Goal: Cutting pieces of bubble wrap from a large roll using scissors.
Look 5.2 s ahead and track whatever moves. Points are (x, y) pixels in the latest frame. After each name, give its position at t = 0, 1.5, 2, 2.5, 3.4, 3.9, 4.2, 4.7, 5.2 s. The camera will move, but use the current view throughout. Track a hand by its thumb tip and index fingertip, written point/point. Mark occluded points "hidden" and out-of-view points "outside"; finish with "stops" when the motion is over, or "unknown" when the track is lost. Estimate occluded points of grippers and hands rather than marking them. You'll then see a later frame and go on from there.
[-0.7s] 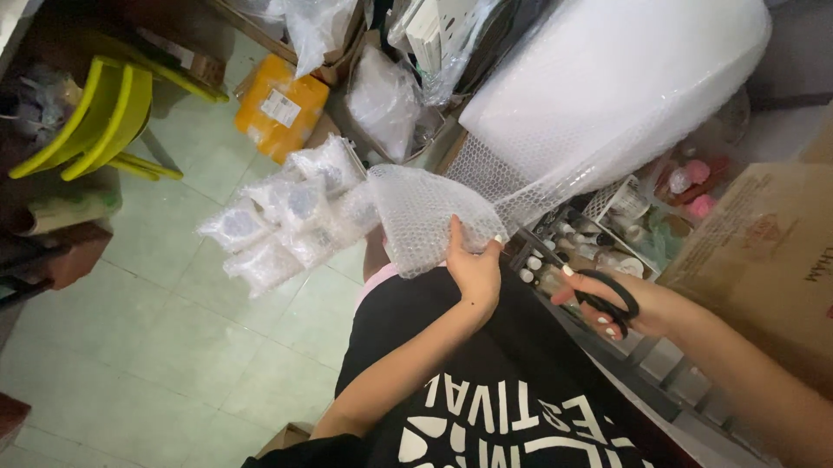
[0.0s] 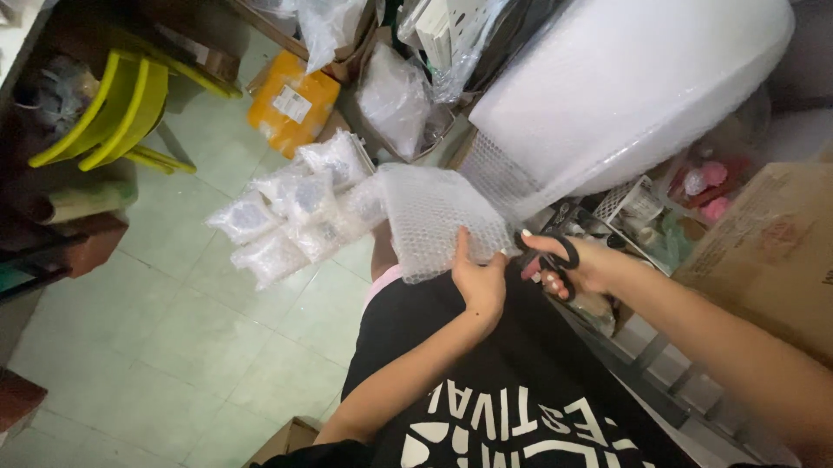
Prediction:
black-handled scissors: (538, 255) hidden hidden hidden (675, 41) (600, 123) (623, 112) (680, 69) (608, 155)
bubble wrap sheet: (440, 218) (154, 287) outside outside hidden hidden hidden hidden hidden
large bubble wrap roll: (635, 88) (635, 88) (635, 88) (635, 88) (564, 51) (575, 43) (562, 51) (603, 17) (620, 40)
left hand: (499, 254)/(461, 229) (30, 293)/(42, 279) outside outside outside outside (495, 12)/outside (494, 44)/(491, 10) (489, 109)/(496, 50)

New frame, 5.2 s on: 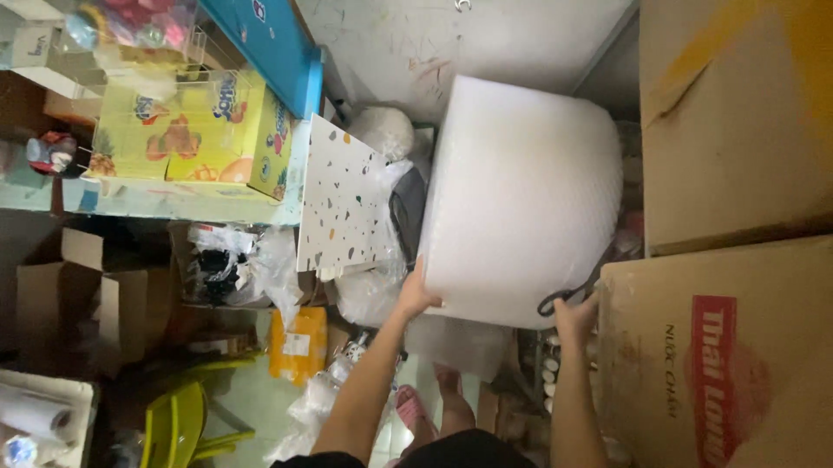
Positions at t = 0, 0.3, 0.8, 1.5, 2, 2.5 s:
black-handled scissors: (579, 290) (573, 282) (567, 269) (568, 303) (522, 426) outside
large bubble wrap roll: (518, 202) (516, 195) (498, 200) (516, 186) (518, 198) (518, 198)
left hand: (442, 306)/(425, 256) (445, 297)/(414, 278) (434, 285)/(413, 283) (438, 313)/(420, 289) (446, 396)/(441, 388) (440, 405)/(441, 374)
right hand: (557, 301)/(601, 289) (550, 293)/(586, 283) (550, 282)/(571, 268) (550, 324)/(565, 313) (515, 444)/(524, 427) outside

